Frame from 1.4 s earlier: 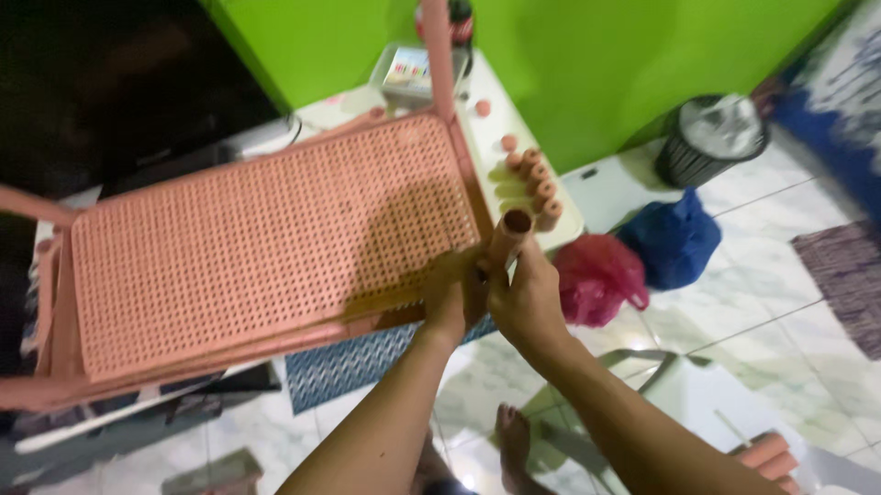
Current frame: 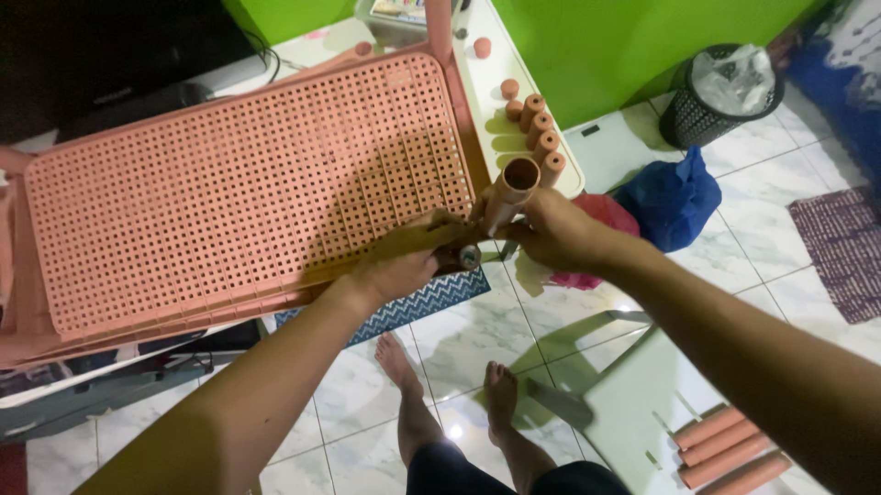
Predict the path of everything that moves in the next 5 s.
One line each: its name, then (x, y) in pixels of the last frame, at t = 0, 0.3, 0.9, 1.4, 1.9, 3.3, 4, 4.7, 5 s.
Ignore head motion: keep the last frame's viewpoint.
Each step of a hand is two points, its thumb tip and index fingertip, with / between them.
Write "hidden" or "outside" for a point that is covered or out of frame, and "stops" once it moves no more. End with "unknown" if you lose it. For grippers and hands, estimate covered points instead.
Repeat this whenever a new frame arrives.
pink perforated plastic shelf with tube legs: (251, 199) (245, 196) (240, 185) (241, 189) (242, 184) (189, 190) (205, 170) (217, 192) (195, 180)
left hand: (445, 251)/(470, 228) (449, 256)/(466, 218) (455, 245)/(465, 219) (449, 244)/(462, 221) (446, 243)/(460, 217) (69, 223)/(42, 193) (89, 269)/(13, 264) (101, 290)/(58, 298) (79, 272)/(28, 302)
right hand: (493, 238)/(490, 228) (498, 234)/(486, 219) (497, 224)/(488, 205) (488, 221)/(490, 196) (494, 229)/(486, 209) (141, 61)/(148, 41) (96, 93)/(93, 77) (93, 100)/(109, 88) (77, 95)/(88, 81)

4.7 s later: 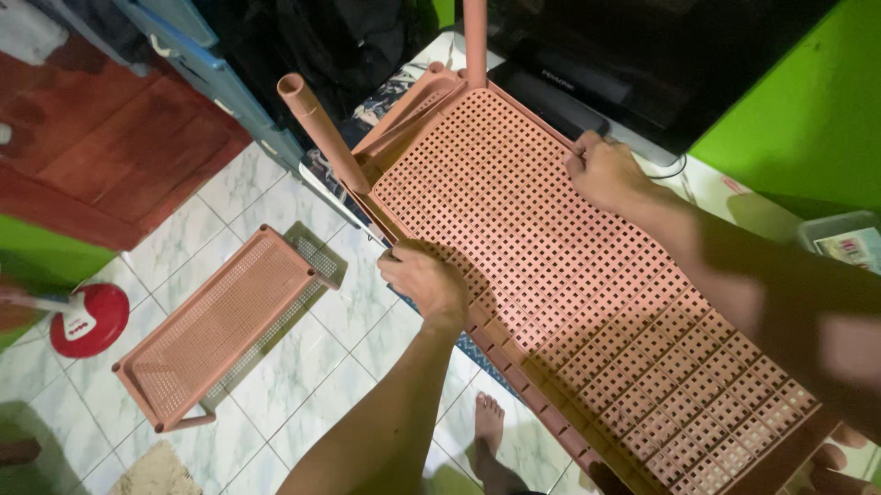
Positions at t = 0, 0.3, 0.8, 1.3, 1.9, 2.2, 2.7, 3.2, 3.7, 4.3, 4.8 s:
pink perforated plastic shelf with tube legs: (564, 296) (566, 280) (571, 266) (423, 264) (201, 321) (149, 343) (164, 368) (275, 354) (317, 351) (312, 348) (252, 361)
left hand: (429, 265)/(408, 248) (438, 251)/(397, 240) (393, 247)/(375, 241) (222, 288)/(207, 285) (70, 452)/(46, 474) (43, 483)/outside (185, 459)/(191, 487) (289, 477)/(309, 481) (333, 467)/(353, 471) (324, 464)/(343, 465) (221, 413)/(242, 407)
right hand: (569, 155)/(581, 150) (568, 149)/(580, 139) (536, 112)/(548, 103) (346, 116)/(362, 98) (89, 267)/(77, 232) (72, 293)/(60, 249) (148, 317)/(111, 293) (199, 351)/(179, 328) (258, 349)/(231, 332) (244, 361)/(225, 342) (235, 360)/(227, 341)

